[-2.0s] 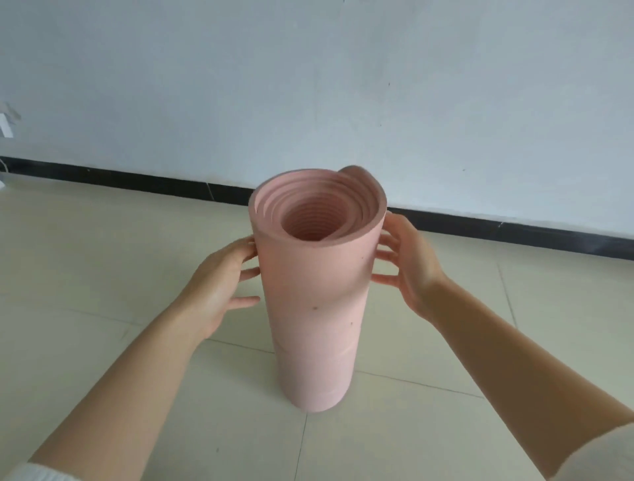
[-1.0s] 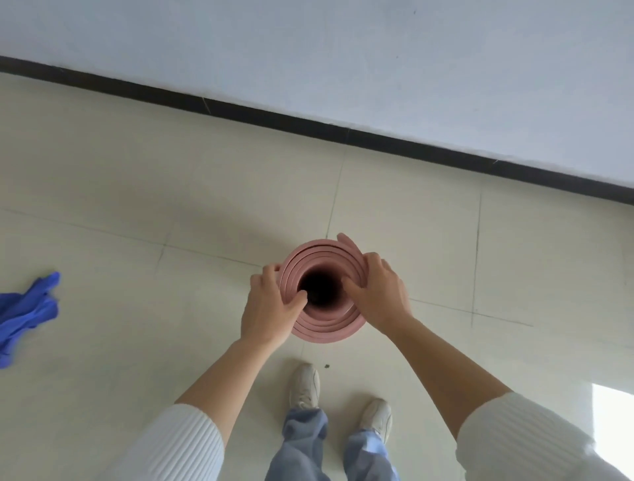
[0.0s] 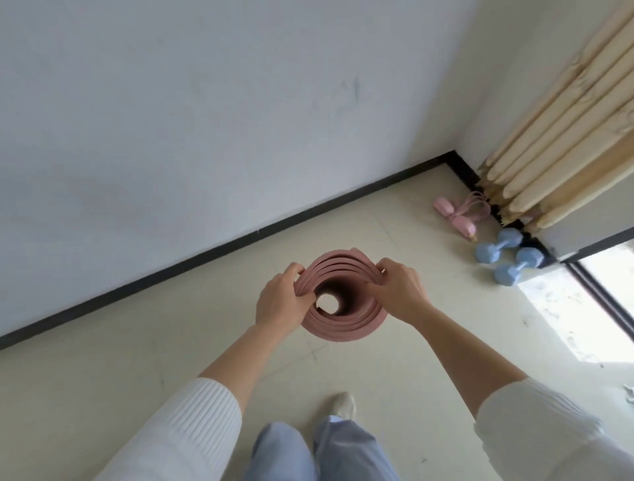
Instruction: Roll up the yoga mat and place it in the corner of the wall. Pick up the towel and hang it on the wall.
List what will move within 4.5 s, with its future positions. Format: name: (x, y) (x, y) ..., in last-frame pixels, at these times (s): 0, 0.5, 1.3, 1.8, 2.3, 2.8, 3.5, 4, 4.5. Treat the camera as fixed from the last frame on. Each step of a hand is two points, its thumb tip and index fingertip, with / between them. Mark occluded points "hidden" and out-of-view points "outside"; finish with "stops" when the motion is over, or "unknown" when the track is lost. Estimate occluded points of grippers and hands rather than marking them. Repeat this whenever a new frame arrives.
rolled pink yoga mat: (340, 296) (471, 159) (540, 65) (517, 77) (510, 72) (525, 51) (584, 46) hidden hidden
left hand: (314, 291)/(309, 275) (451, 149)/(447, 140) (514, 67)/(512, 63) (496, 81)/(494, 79) (493, 85)/(484, 74) (499, 64)/(489, 58) (459, 126)/(437, 122) (320, 407)/(283, 404) outside
right hand: (368, 283)/(375, 279) (499, 151)/(501, 151) (552, 63)/(558, 64) (526, 80)/(531, 79) (520, 77)/(515, 81) (521, 64)/(520, 58) (476, 112)/(455, 101) (331, 344)/(293, 323) outside

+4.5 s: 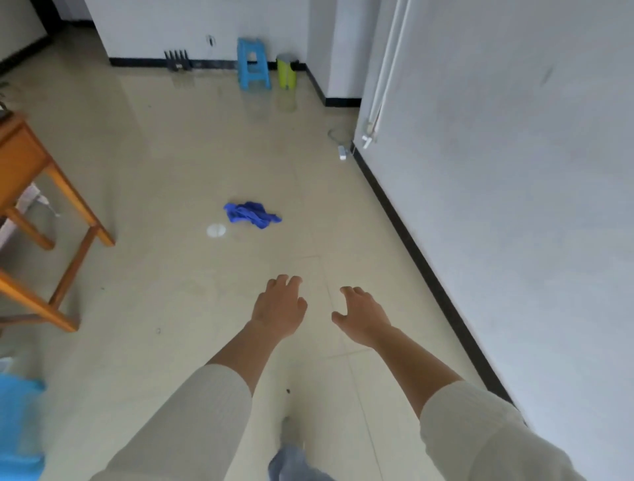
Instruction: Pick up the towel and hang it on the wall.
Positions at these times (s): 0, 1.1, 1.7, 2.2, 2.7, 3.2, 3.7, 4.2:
blue towel: (252, 214) (252, 214) (252, 214) (250, 213) (243, 161) (242, 97) (273, 78) (318, 107)
left hand: (301, 295)/(300, 276) (201, 137)/(201, 136) (222, 175)/(223, 176) (236, 212)/(235, 213) (235, 148)/(234, 149) (238, 72)/(238, 75) (275, 37)/(275, 38) (323, 53)/(330, 44)
right hand: (335, 312)/(343, 289) (223, 144)/(231, 143) (245, 178)/(250, 178) (248, 212)/(248, 212) (251, 153)/(251, 151) (249, 79)/(249, 76) (280, 50)/(279, 50) (337, 53)/(322, 59)

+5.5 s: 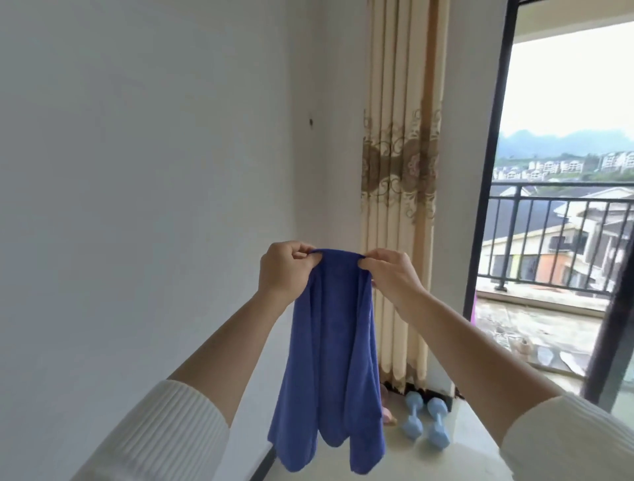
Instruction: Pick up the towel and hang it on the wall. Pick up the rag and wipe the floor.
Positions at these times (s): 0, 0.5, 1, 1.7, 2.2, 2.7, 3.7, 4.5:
blue towel: (332, 357) (341, 232) (328, 188) (327, 165) (316, 169) (324, 172) hidden hidden
left hand: (320, 251)/(321, 253) (327, 182)/(327, 182) (310, 158)/(309, 161) (308, 132)/(312, 125) (307, 143)/(311, 131) (307, 159)/(306, 148) (173, 402)/(127, 395) unknown
right hand: (362, 265)/(356, 267) (346, 184)/(344, 188) (336, 154)/(334, 150) (331, 130)/(327, 124) (319, 138)/(315, 137) (320, 150)/(318, 145) (173, 361)/(139, 348) unknown

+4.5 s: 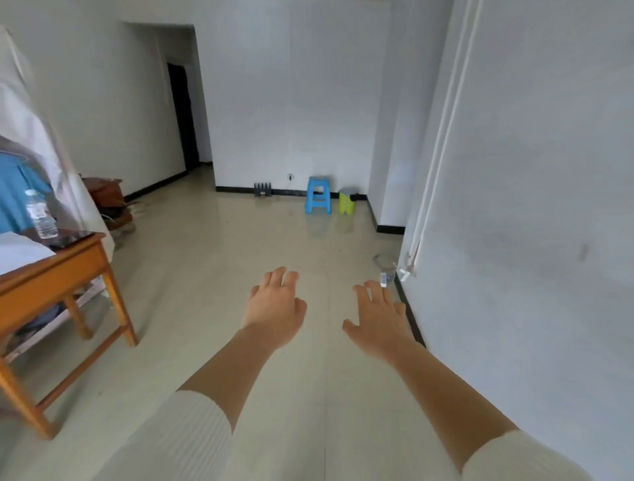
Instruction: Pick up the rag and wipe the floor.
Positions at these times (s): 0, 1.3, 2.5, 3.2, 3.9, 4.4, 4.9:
left hand: (296, 296)/(297, 273) (286, 155)/(283, 148) (308, 145)/(306, 143) (317, 150)/(315, 149) (315, 168)/(313, 169) (316, 178)/(313, 179) (313, 173)/(311, 173)
right hand: (345, 317)/(355, 285) (303, 163)/(308, 156) (317, 149)/(320, 146) (325, 152)/(328, 150) (324, 168)/(325, 169) (322, 179)/(324, 179) (319, 170)/(320, 169)

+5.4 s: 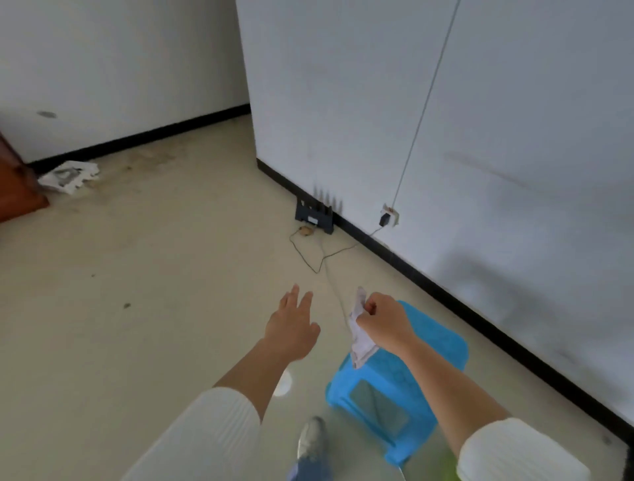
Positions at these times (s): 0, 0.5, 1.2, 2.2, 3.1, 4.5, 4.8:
small grey rag: (362, 329) (1, 467) hidden hidden hidden hidden hidden
left hand: (315, 318)/(307, 284) outside unknown
right hand: (365, 317)/(368, 317) outside unknown

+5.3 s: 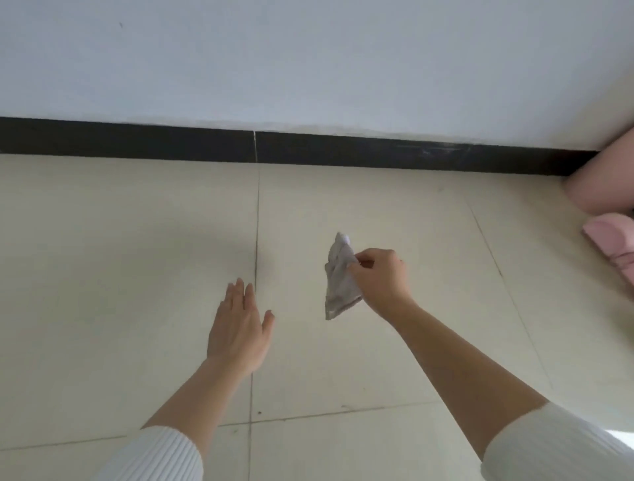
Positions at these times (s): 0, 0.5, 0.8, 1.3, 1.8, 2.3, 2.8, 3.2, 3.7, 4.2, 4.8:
small grey rag: (341, 277) (349, 288) (362, 269) (356, 223) (313, 257) (379, 213) (354, 251) (405, 267) (350, 319) (380, 274) (386, 290)
left hand: (269, 305)/(247, 278) (277, 305)/(257, 276) (271, 276)/(251, 254) (268, 275)/(249, 254) (267, 275)/(250, 254) (267, 274)/(250, 252) (267, 272)/(249, 251) (266, 273)/(248, 255) (268, 275)/(251, 257) (263, 335)/(243, 306) (249, 359)/(227, 325)
right hand: (355, 261)/(349, 271) (332, 282)/(342, 257) (350, 262)/(355, 243) (343, 214)/(351, 198) (304, 263)/(292, 252) (371, 208)/(378, 197) (347, 244)/(350, 233) (401, 264)/(401, 250) (347, 323)/(343, 301) (376, 276)/(384, 259) (383, 289)/(392, 270)

